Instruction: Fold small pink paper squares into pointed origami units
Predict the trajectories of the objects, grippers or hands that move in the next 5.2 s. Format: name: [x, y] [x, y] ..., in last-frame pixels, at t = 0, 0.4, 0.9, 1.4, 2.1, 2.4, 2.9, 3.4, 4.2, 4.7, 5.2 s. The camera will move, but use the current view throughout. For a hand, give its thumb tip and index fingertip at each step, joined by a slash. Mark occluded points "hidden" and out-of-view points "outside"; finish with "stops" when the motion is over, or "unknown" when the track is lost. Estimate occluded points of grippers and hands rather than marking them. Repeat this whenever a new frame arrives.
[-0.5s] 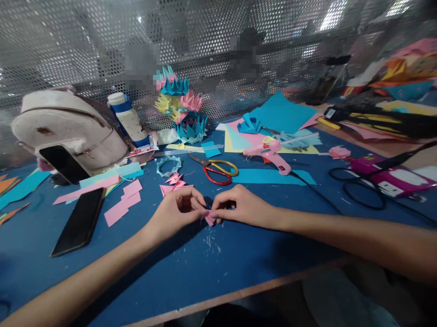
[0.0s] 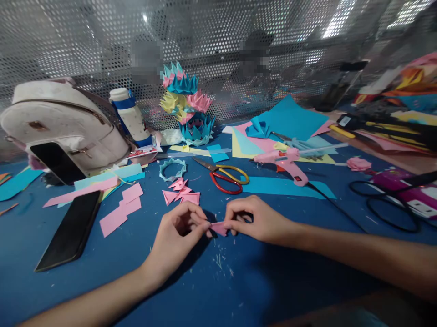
folded pink origami unit: [218, 228] [218, 224] [182, 207] [182, 207] [182, 207] [182, 207] [182, 207] [182, 207] hidden hidden hidden
small pink paper square: [132, 192] [132, 192] [132, 192] [134, 190] [136, 216] [140, 216] [172, 209] [217, 236] [198, 214] [188, 208] [172, 210]
red and yellow handled scissors: [220, 174] [220, 174] [220, 174] [220, 174] [220, 174] [220, 174] [220, 174] [220, 174] [220, 174] [219, 172] [232, 202]
left hand: [214, 222]/[207, 222] [208, 214]/[201, 213] [157, 170]/[157, 166] [135, 188]/[134, 184] [164, 195]/[165, 191] [148, 207]/[142, 203] [172, 207]/[166, 208] [215, 230]/[217, 220] [206, 215]/[198, 218] [202, 211]/[195, 208] [190, 201]/[192, 237]
right hand: [222, 225]/[230, 232] [222, 221]/[228, 228] [225, 216]/[226, 224] [227, 224]/[225, 231] [227, 228]/[226, 236] [227, 229]/[227, 237] [226, 228]/[226, 237] [224, 224]/[224, 225] [229, 187]/[224, 186] [229, 180]/[232, 175] [219, 209]/[235, 212]

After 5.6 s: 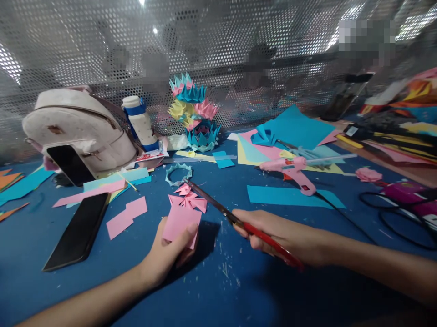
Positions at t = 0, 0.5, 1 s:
red and yellow handled scissors: [242, 225] [244, 233] [246, 237]
right hand: [237, 243]/[250, 239] [235, 247]/[259, 245] [237, 255]/[260, 249]

